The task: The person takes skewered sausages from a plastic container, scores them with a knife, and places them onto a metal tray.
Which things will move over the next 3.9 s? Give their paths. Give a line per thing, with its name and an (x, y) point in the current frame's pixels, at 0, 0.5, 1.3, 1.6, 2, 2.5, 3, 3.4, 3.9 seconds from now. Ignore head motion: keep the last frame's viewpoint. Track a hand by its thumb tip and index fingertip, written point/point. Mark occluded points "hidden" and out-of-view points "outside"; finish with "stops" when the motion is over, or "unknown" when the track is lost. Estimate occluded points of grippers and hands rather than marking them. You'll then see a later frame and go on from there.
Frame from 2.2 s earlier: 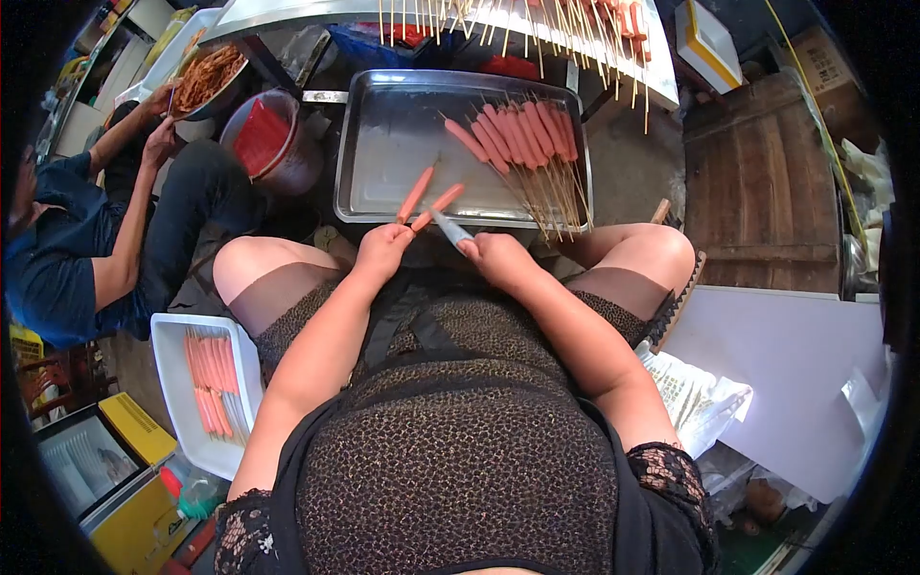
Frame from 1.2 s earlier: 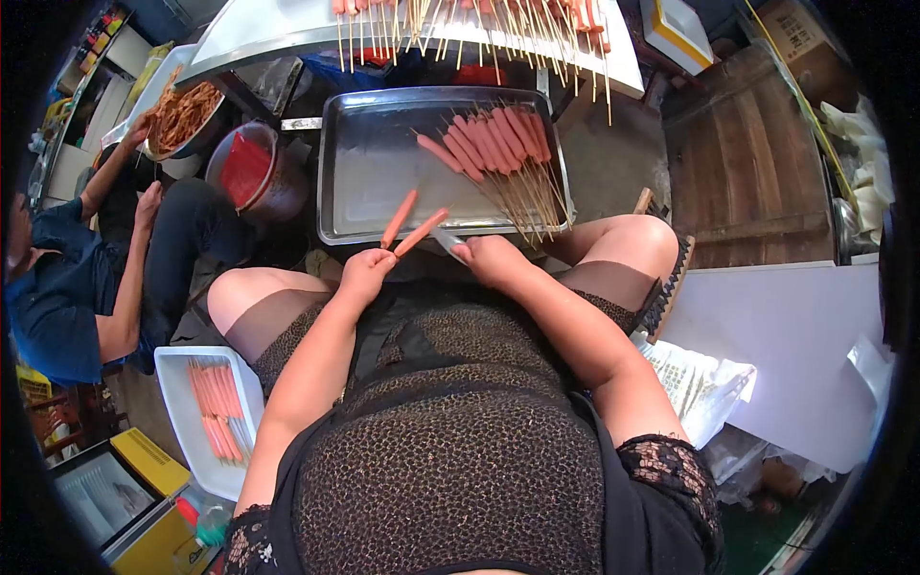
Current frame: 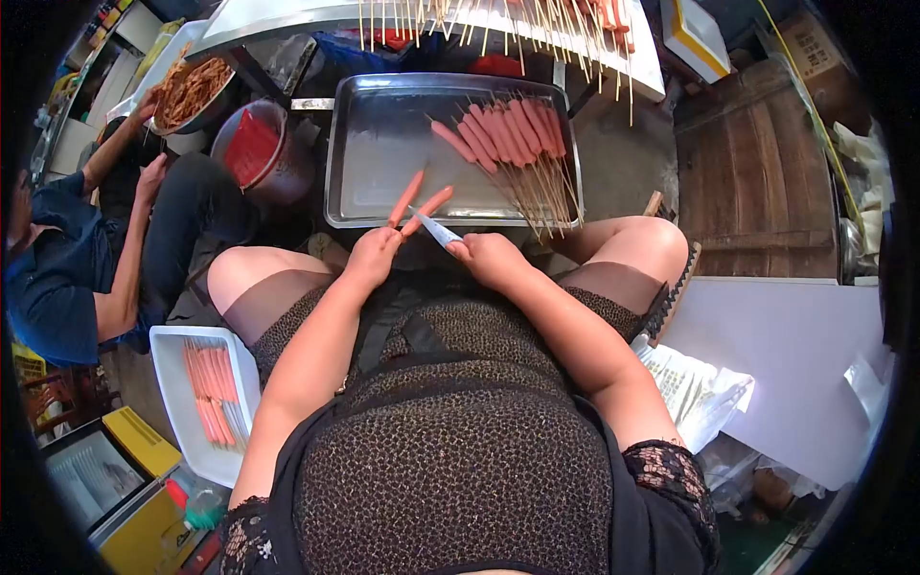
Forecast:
knife with wooden handle: (448, 239) (457, 237) (475, 227) (497, 187) (469, 200) (458, 204) (460, 211) (459, 214) (456, 218)
pair of skewered sausages: (417, 206) (420, 208) (421, 216) (400, 183) (139, 303) (200, 458) (231, 429) (232, 432) (214, 426)
left hand: (400, 237)/(396, 241) (402, 240)/(398, 240) (403, 246)/(401, 248) (394, 227)/(395, 222) (153, 374)/(140, 350) (175, 445)/(176, 446) (210, 392)/(205, 379) (223, 412)/(226, 422) (227, 414)/(222, 414)
right hand: (451, 248)/(468, 256) (458, 244)/(474, 255) (476, 229)/(489, 242) (495, 209)/(500, 212) (473, 214)/(482, 234) (464, 223)/(478, 236) (465, 226)/(484, 236) (464, 228)/(482, 234) (462, 236)/(475, 236)

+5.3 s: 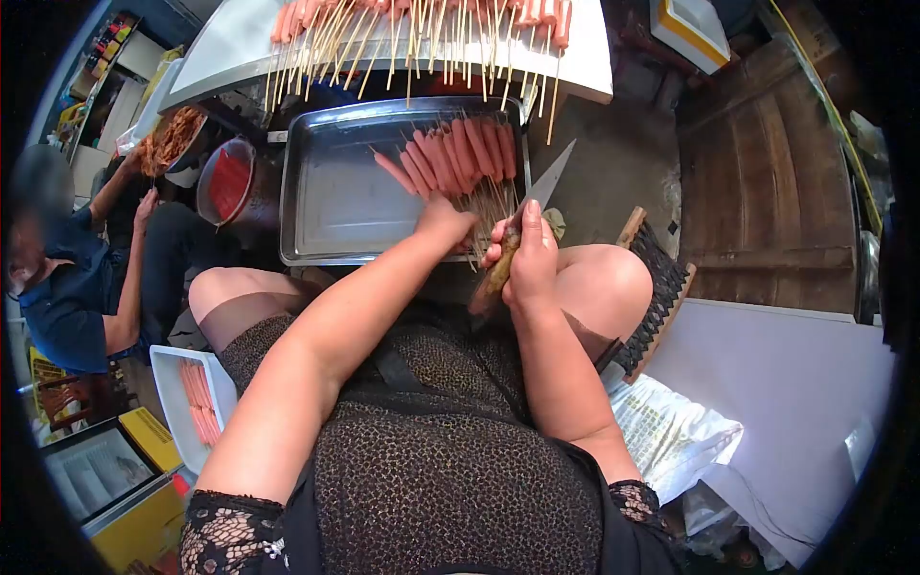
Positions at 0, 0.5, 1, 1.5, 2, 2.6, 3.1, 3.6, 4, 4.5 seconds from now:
knife with wooden handle: (523, 221) (511, 223) (447, 222) (376, 284) (377, 281) (379, 277) (398, 262) (408, 256) (407, 261) (379, 276)
pair of skewered sausages: (447, 165) (438, 152) (372, 209) (356, 238) (353, 239) (356, 244) (355, 248) (356, 248) (353, 246) (349, 235)
left hand: (479, 219)/(450, 202) (436, 207)/(436, 205) (339, 262)/(350, 260) (341, 278)/(341, 282) (340, 276)/(336, 281) (340, 279)/(335, 285) (339, 284)/(334, 291) (337, 286)/(332, 291) (337, 286)/(338, 287) (333, 276)/(336, 279)
right hand: (537, 205)/(514, 223) (525, 209)/(504, 228) (447, 237)/(447, 258) (381, 293)/(406, 299) unknown

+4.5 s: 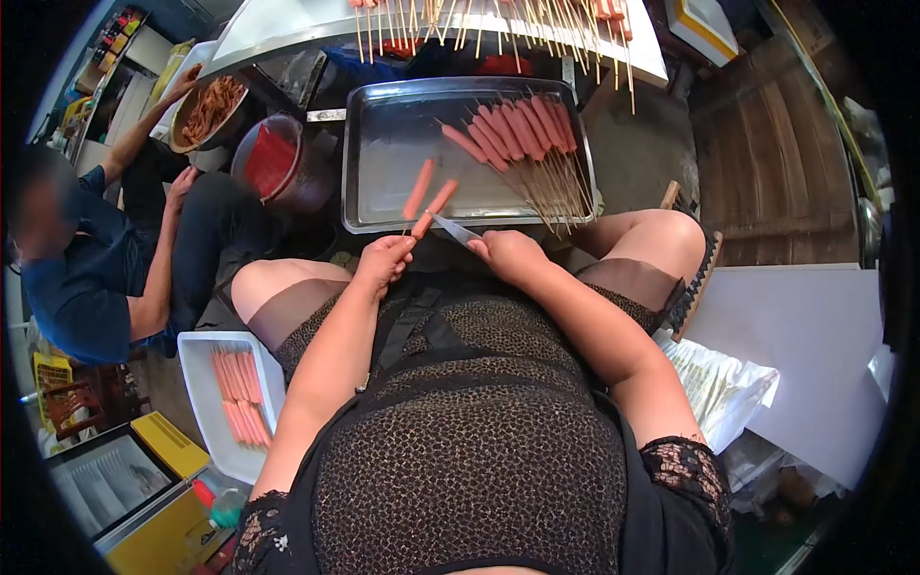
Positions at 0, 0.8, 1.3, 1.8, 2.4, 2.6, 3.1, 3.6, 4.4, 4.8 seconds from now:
knife with wooden handle: (464, 236) (457, 247) (470, 239) (484, 229) (466, 243) (457, 249) (468, 236) (476, 232) (501, 206) (487, 201)
right hand: (472, 245)/(489, 253) (466, 254)/(483, 259) (477, 242)/(492, 249) (490, 237)/(503, 244) (473, 248)/(490, 255) (464, 255)/(481, 259) (472, 242)/(488, 250) (480, 240)/(496, 247) (503, 215)/(511, 226) (495, 214)/(503, 229)

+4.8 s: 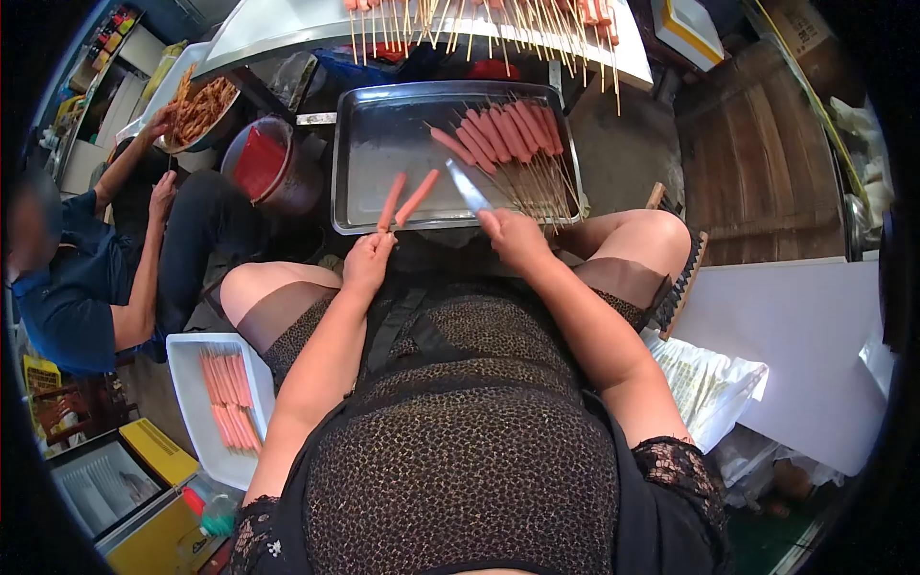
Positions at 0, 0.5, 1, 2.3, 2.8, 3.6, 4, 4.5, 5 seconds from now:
knife with wooden handle: (476, 201) (451, 243) (450, 243) (472, 228) (481, 214) (461, 233) (451, 243) (463, 231) (476, 221)
pair of skewered sausages: (404, 200) (414, 208) (418, 207) (420, 215) (417, 211) (415, 205) (415, 208) (419, 214) (421, 217)
left hand: (388, 237)/(386, 240) (403, 246)/(402, 246) (408, 239)/(409, 243) (408, 247)/(406, 250) (408, 248)/(405, 247) (406, 239)/(407, 239) (407, 242)/(408, 243) (409, 247)/(408, 247) (410, 251)/(409, 250)
right hand: (484, 214)/(491, 229) (457, 249)/(475, 257) (454, 247)/(470, 255) (476, 235)/(489, 243) (482, 225)/(494, 235) unknown

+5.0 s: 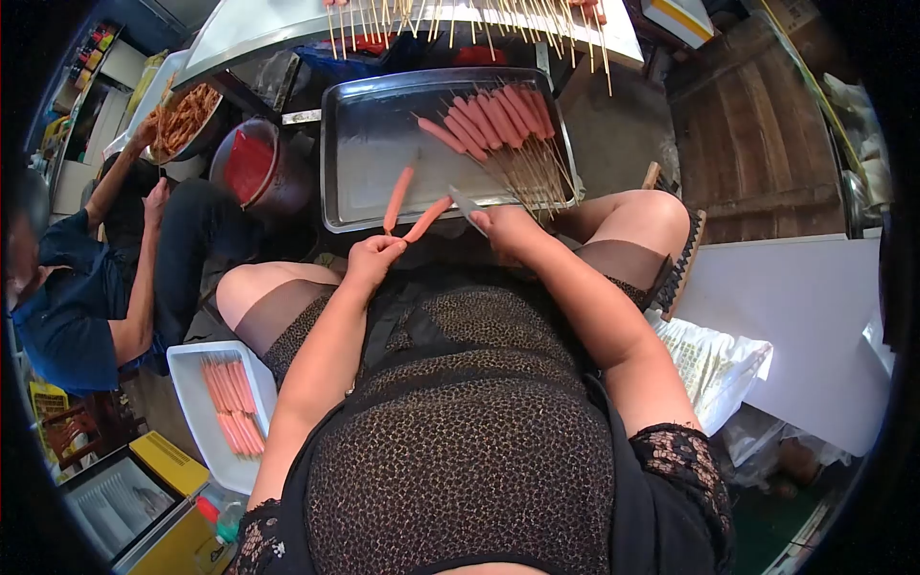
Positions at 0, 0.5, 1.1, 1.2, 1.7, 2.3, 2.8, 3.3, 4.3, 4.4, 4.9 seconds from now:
knife with wooden handle: (469, 210) (467, 211) (440, 243) (446, 227) (453, 227) (471, 208) (486, 178) (471, 189) (469, 195) (464, 202) (465, 209)
pair of skewered sausages: (413, 210) (404, 202) (407, 202) (407, 202) (409, 202) (409, 204) (315, 163) (136, 425) (253, 445) (254, 441) (264, 442)
left hand: (404, 245)/(403, 244) (398, 237)/(401, 238) (401, 236)/(400, 241) (400, 235)/(400, 240) (401, 239)/(400, 243) (400, 239)/(400, 245) (327, 228)/(309, 219) (147, 466)/(144, 456) (232, 413)/(230, 410) (231, 421)/(230, 421) (252, 431)/(250, 434)
right hand: (471, 221)/(486, 236) (470, 216)/(486, 232) (447, 244)/(464, 252) (448, 238)/(465, 247) (456, 230)/(473, 238) (470, 217)/(486, 230) (490, 188)/(500, 204) (476, 194)/(492, 211) (475, 204)/(498, 214) (470, 209)/(494, 216) (469, 216)/(490, 216)

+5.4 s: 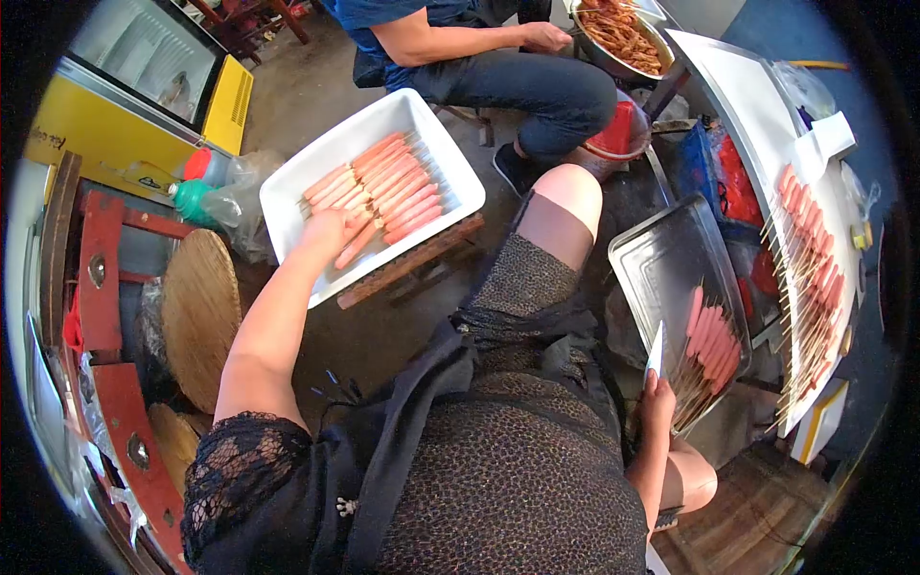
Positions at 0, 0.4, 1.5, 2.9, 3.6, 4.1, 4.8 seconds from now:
knife with wooden handle: (654, 362) (654, 362) (717, 401) (725, 432) (687, 380) (710, 384) (651, 366)
pair of skewered sausages: hidden hidden hidden (724, 348) (683, 333) (684, 346) (659, 327)
left hand: (354, 229)/(346, 233) (363, 234)/(346, 239) (585, 211)/(595, 197) (704, 372)/(705, 352) (650, 341)/(649, 333) (649, 345)/(653, 334) (635, 326)/(628, 326)
right hand: (652, 372)/(650, 386) (652, 372)/(651, 384) (712, 405)/(695, 410) (738, 435)/(724, 427) (684, 391)/(670, 400) (708, 398)/(702, 408) (651, 379)/(644, 386)

